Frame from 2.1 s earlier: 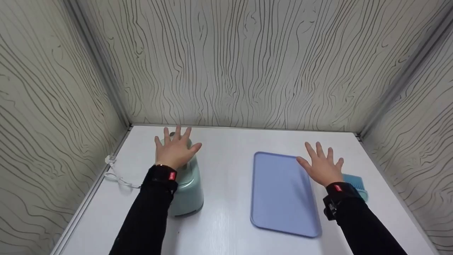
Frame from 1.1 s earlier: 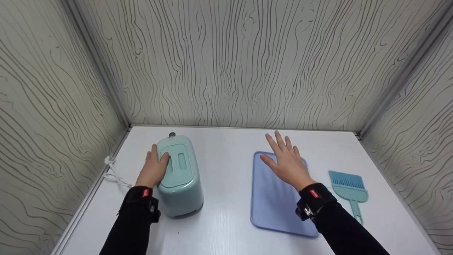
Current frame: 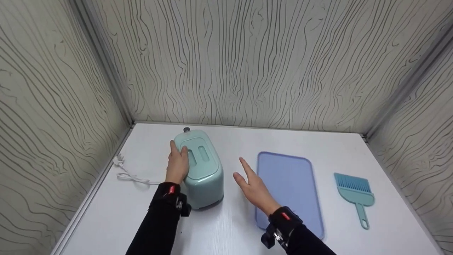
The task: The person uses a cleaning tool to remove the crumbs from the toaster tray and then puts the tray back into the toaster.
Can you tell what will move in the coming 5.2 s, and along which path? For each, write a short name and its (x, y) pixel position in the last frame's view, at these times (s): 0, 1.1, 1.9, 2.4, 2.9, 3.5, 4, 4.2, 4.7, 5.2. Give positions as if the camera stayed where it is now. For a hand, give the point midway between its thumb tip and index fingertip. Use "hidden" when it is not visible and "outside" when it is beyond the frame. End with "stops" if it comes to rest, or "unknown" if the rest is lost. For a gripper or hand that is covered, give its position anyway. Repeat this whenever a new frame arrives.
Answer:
right hand: (243, 171) (240, 192) (230, 199) (225, 199) (225, 200) (224, 200) (225, 200) (225, 200) (225, 201) (224, 203)

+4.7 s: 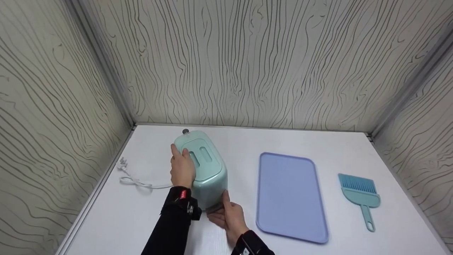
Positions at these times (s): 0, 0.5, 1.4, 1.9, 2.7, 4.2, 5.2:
metal crumb tray: hidden (217, 208) (214, 210) (219, 210) (219, 210) (223, 215) (228, 219)
right hand: (227, 204) (226, 206) (225, 212) (228, 216) (229, 216) (238, 227) (245, 235)

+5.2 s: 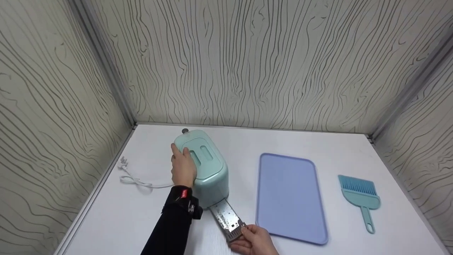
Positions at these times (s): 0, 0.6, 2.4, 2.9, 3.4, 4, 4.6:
metal crumb tray: (227, 219) (230, 222) hidden (247, 220) (258, 210) (266, 201) (271, 199)

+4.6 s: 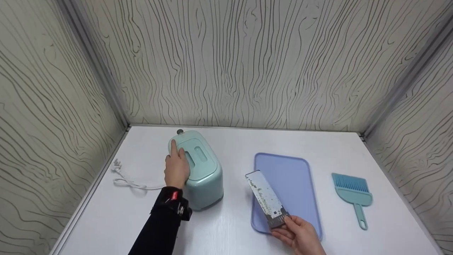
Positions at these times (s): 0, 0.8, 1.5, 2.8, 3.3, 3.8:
metal crumb tray: (266, 198) (274, 197) (286, 192) (285, 187) (280, 187) (277, 188)
left hand: (183, 151) (181, 149) (180, 140) (274, 205) (280, 221) (282, 220)
right hand: (288, 225) (295, 224) (306, 220) (305, 214) (300, 214) (297, 215)

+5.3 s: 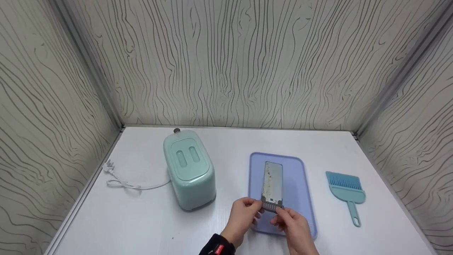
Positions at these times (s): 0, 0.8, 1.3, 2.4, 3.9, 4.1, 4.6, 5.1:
metal crumb tray: (273, 186) (271, 184) (271, 187) (265, 186) (263, 188) stops
lavender plastic tray: (284, 195) (284, 195) (284, 195) (284, 195) (281, 196) (280, 196) (273, 202) (263, 209)
left hand: (268, 210) (261, 201) (257, 199) (247, 195) (245, 198) stops
right hand: (281, 215) (266, 213) (261, 216) (307, 206) (314, 199) (314, 201) (309, 203) (300, 209)

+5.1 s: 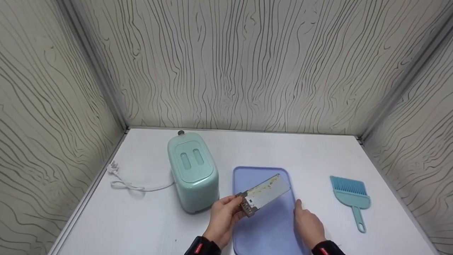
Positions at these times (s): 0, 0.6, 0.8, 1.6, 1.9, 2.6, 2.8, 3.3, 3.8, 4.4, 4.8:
teal hand brush: (351, 198) (351, 198) (351, 198) (351, 198) (351, 198) (351, 196) (351, 196) (351, 197) (338, 197) (328, 195) (326, 204)
right hand: (304, 213) (297, 216) (296, 215) (342, 194) (359, 201) (359, 218) (360, 220) (359, 224) (350, 223) (353, 202) (338, 193)

